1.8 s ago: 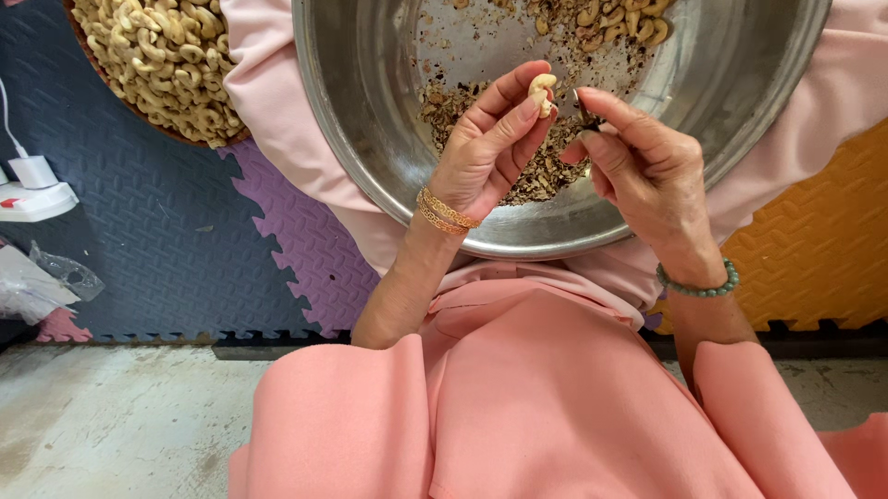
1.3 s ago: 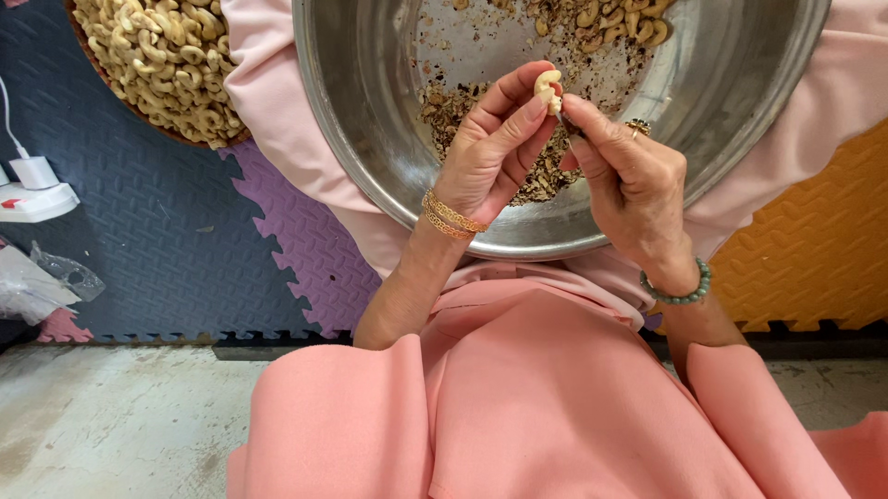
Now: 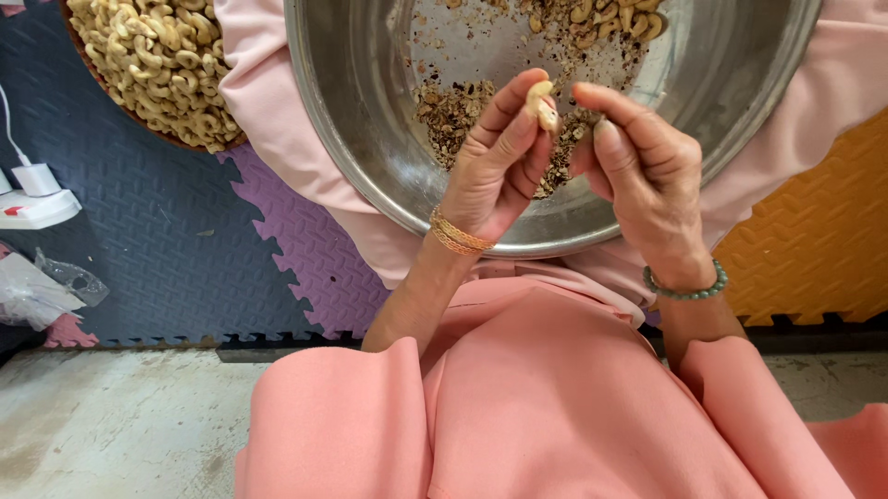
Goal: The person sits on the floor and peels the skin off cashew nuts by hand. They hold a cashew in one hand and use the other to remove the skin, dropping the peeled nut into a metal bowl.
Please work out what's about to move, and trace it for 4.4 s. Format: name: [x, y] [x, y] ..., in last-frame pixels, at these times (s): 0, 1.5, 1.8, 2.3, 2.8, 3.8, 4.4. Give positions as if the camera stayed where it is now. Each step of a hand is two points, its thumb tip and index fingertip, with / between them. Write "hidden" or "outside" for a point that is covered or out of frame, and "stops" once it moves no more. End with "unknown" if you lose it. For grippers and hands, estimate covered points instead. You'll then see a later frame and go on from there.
pale cashew nut: [542, 104] [547, 104] [547, 104] [547, 111] [544, 114] [547, 107] [546, 126]
right hand: [602, 127]/[581, 90] [573, 149]/[565, 110] [572, 145]/[566, 110] [577, 142]/[567, 119] [569, 139]/[559, 123] [597, 128]/[586, 80] [581, 144]/[558, 112]

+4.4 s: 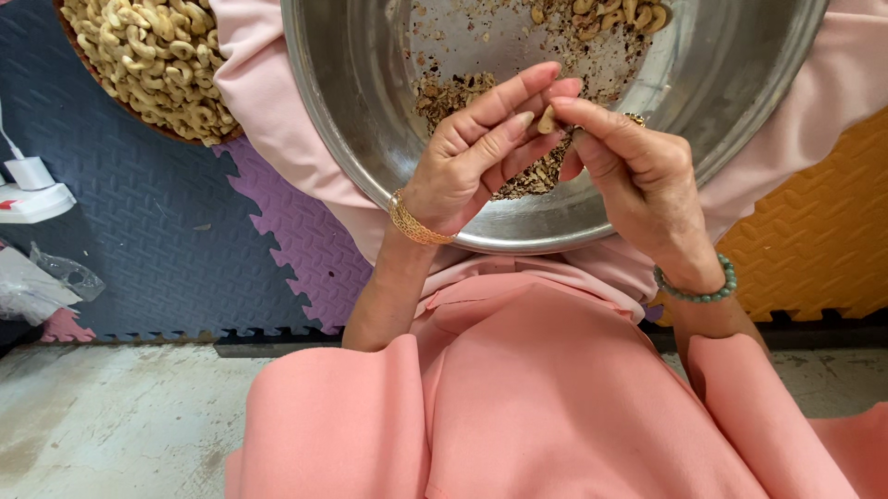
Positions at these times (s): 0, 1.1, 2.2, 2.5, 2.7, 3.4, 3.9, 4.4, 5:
left hand: [524, 126]/[548, 68] [530, 132]/[553, 85] [536, 138]/[546, 98] [536, 140]/[545, 98] [535, 140]/[543, 97] [524, 140]/[542, 97] [526, 134]/[538, 91] stops
right hand: [583, 137]/[559, 105] [592, 154]/[567, 119] [582, 157]/[555, 137] [578, 155]/[558, 136] [578, 150]/[559, 135] [580, 158]/[553, 139] [579, 151]/[554, 134] [579, 151]/[559, 126] [579, 145]/[557, 127]

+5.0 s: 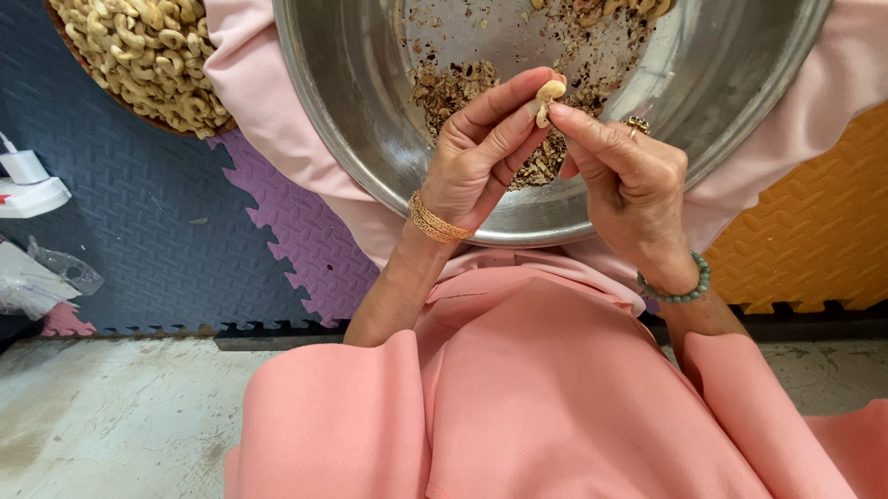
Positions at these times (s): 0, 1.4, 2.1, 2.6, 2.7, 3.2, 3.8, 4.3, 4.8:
pale cashew nut: [548, 100] [555, 86] [534, 81] [541, 79] [542, 79] [542, 75] [540, 72] [535, 76] [539, 84]
small black-handled knife: [558, 129] hidden [554, 93] hidden hidden hidden hidden [550, 107] hidden
left hand: [531, 121]/[541, 75] [537, 110]/[545, 61] [509, 90]/[537, 54] [514, 86]/[538, 59] [516, 87]/[536, 57] [516, 85]/[537, 55] [521, 91]/[529, 57] [516, 92]/[529, 48] [522, 105]/[538, 59]
right hand: [581, 135]/[558, 117] [576, 116]/[565, 103] [586, 118]/[566, 90] [569, 121]/[555, 94] [568, 121]/[554, 92] [565, 117]/[548, 89] [560, 111]/[546, 85] [559, 116]/[545, 82] [561, 114]/[545, 91]

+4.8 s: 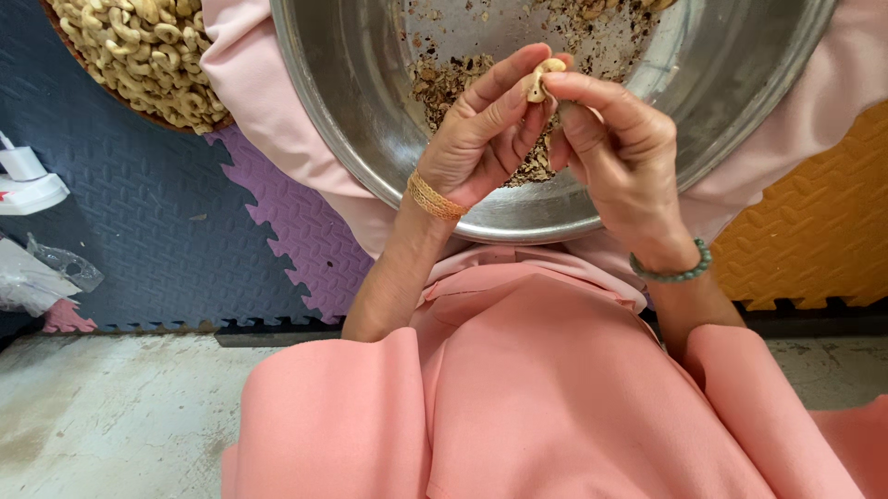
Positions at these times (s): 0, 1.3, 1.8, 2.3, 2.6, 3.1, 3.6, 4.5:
left hand: [524, 99]/[541, 51] [512, 85]/[524, 41] [512, 88]/[529, 44] [505, 86]/[529, 45] [512, 97]/[526, 50] [519, 105]/[526, 57] [516, 105]/[522, 60] [515, 102]/[531, 57]
right hand: [565, 109]/[549, 85] [570, 121]/[545, 92] [582, 115]/[564, 79] [621, 82]/[577, 60] [568, 122]/[546, 94] [563, 123]/[545, 97] [561, 122]/[544, 99] [574, 109]/[553, 92]

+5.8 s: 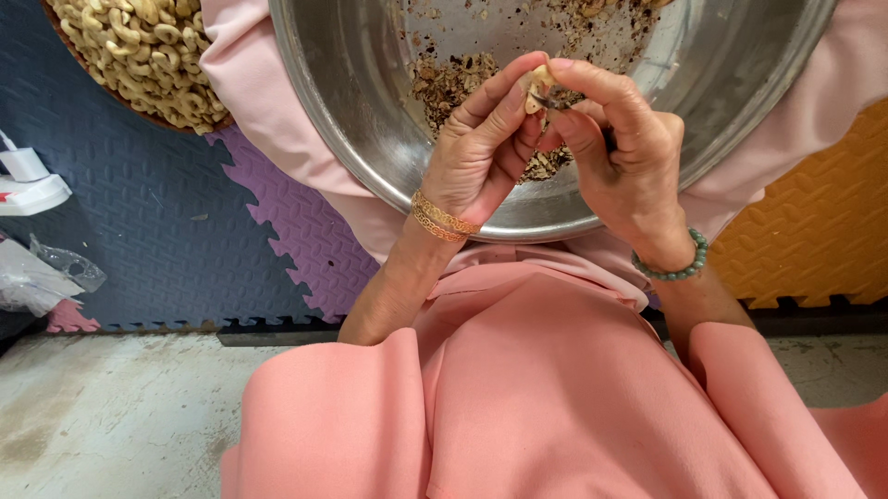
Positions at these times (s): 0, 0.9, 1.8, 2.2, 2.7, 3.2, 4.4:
pale cashew nut: [537, 87] [535, 80] [533, 57] [518, 58] hidden hidden hidden
small black-handled knife: [561, 103] [558, 87] [586, 142] [617, 105] [659, 96] [628, 41] [578, 92]
left hand: [526, 99]/[535, 58] [519, 89]/[530, 53] [516, 83]/[533, 39] [501, 75]/[530, 32] [115, 51]/[109, 53] [148, 54]/[89, 36] [516, 78]/[513, 26]
right hand: [562, 119]/[561, 73] [558, 94]/[557, 64] [572, 83]/[557, 65] [620, 39]/[597, 41] [620, 32]/[633, 56] [599, 44]/[598, 36] [533, 53]/[534, 40]

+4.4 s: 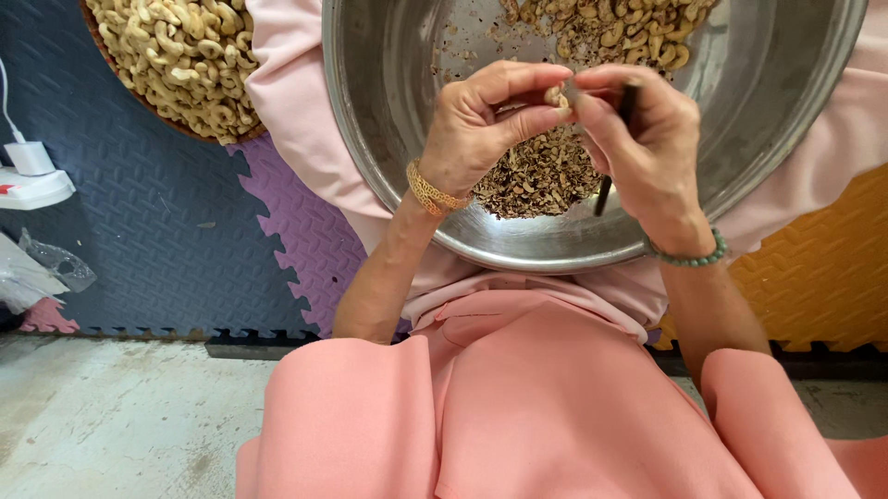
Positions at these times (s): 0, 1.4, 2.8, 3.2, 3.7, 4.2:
small black-handled knife: [616, 139] [577, 156] hidden hidden hidden hidden
cashew nut with brown skin patches: [558, 98] [563, 125] stops
left hand: [560, 120]/[562, 75] [547, 136]/[574, 101] [548, 146]/[571, 105] [549, 155]/[571, 110] [551, 147]/[571, 110] [544, 148]/[564, 105]
right hand: [577, 100]/[579, 88] [589, 172]/[578, 133] [595, 170]/[585, 133] [599, 165]/[583, 134] [594, 158]/[581, 126] [609, 169]/[589, 140]

